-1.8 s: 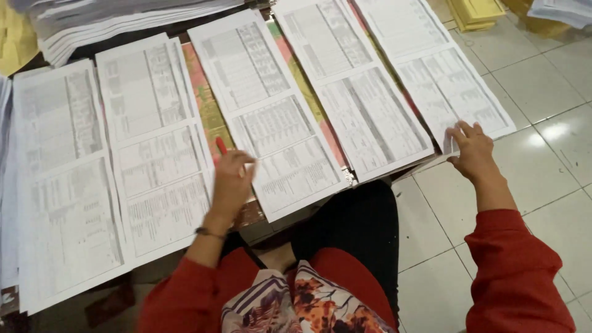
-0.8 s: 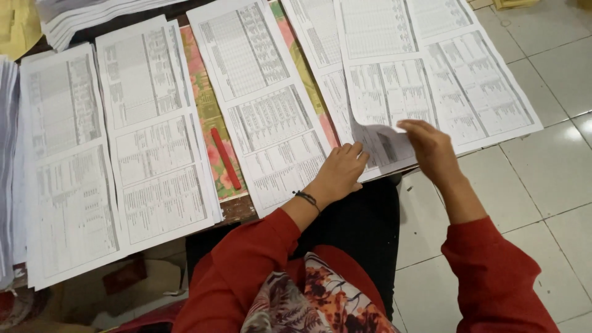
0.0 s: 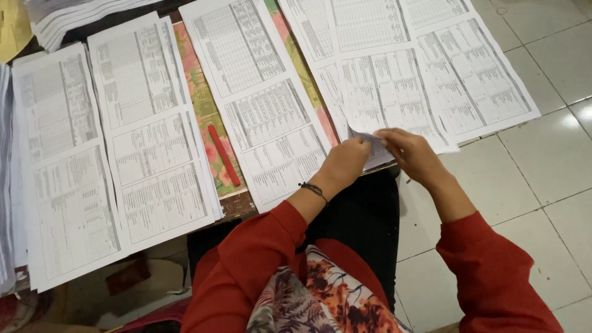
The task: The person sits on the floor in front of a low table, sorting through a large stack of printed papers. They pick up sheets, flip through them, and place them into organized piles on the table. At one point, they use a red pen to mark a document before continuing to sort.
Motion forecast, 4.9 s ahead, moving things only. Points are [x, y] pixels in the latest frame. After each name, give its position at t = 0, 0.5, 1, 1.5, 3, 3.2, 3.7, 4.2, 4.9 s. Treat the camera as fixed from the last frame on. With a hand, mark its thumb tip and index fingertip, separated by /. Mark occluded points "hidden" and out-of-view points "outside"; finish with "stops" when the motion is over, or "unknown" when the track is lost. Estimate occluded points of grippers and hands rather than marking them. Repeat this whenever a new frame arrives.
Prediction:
set of printed white sheets: [377, 56] [356, 66] [270, 94] [162, 96] [144, 50] [94, 102] [115, 179] [118, 202] [155, 180]
left hand: [362, 155]/[364, 153] [280, 211]/[271, 190] [242, 193]/[237, 181] [169, 240]/[158, 237] [116, 257]/[115, 241] [137, 276]/[140, 260] [87, 298]/[115, 277] [89, 323]/[82, 311] outside
right hand: [381, 141]/[374, 136] [389, 99]/[370, 94] [308, 167]/[306, 167] [184, 165]/[191, 169] [214, 76]/[204, 70] [152, 151]/[132, 153] [129, 271]/[100, 277] [200, 175]/[197, 166] [318, 110]/[315, 100]

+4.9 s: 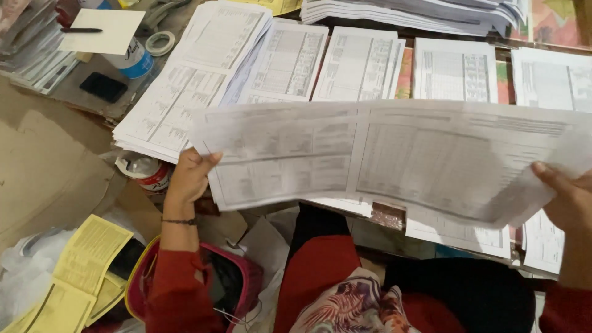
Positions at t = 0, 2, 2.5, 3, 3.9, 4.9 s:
set of printed white sheets: [365, 154] [358, 154] [357, 177] [238, 77] [203, 69] hidden
left hand: [219, 156]/[200, 163] [224, 167]/[225, 148] [235, 175]/[240, 169] [157, 167]/[157, 160] [171, 145]/[167, 139] [535, 257]/[547, 244]

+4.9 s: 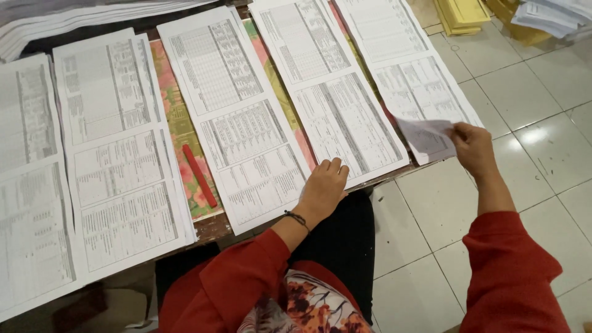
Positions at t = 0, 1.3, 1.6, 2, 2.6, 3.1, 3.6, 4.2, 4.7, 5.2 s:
set of printed white sheets: [405, 63] [340, 79] [340, 80] [341, 87] [230, 111] [206, 135] [159, 133] [66, 183] [108, 161] hidden
left hand: [342, 190]/[341, 176] [343, 177]/[344, 174] [340, 180]/[343, 180] [291, 177]/[290, 176] [253, 229]/[249, 215] [240, 214]/[242, 213] [137, 266]/[123, 259] [66, 272]/[53, 267] [37, 292]/[38, 284] [85, 287]/[87, 270]
right hand: [449, 132]/[448, 141] [371, 151]/[359, 141] [361, 159]/[350, 151] [381, 148]/[375, 131] [273, 193]/[267, 199] [271, 217]/[259, 198] [198, 125]/[175, 120] [133, 234]/[138, 228] [168, 170]/[175, 166] unknown

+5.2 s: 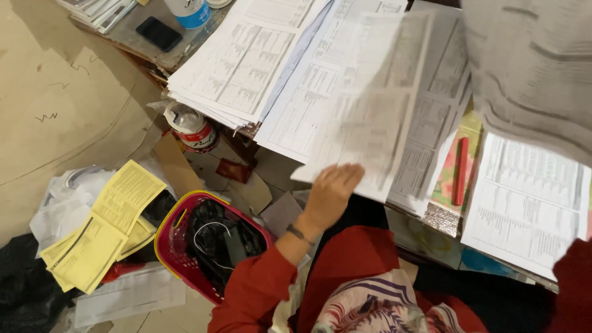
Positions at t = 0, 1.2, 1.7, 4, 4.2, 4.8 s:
set of printed white sheets: hidden [370, 132] [348, 168] [372, 115] [346, 52] [257, 28]
left hand: [353, 182]/[363, 172] [299, 193]/[296, 181] [225, 187]/[234, 183] [240, 140]/[242, 129] [223, 118]/[226, 108] [212, 99]/[208, 98]

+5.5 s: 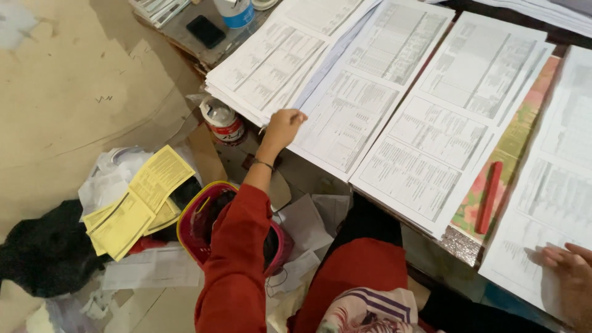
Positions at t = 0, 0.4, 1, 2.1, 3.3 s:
set of printed white sheets: hidden outside outside outside [481, 125]
left hand: [301, 115]/[307, 119] [296, 120]/[297, 115] outside [490, 278]/[509, 258] [367, 180]/[366, 189]
right hand: [566, 259]/[567, 244] outside outside outside [411, 186]/[408, 167]

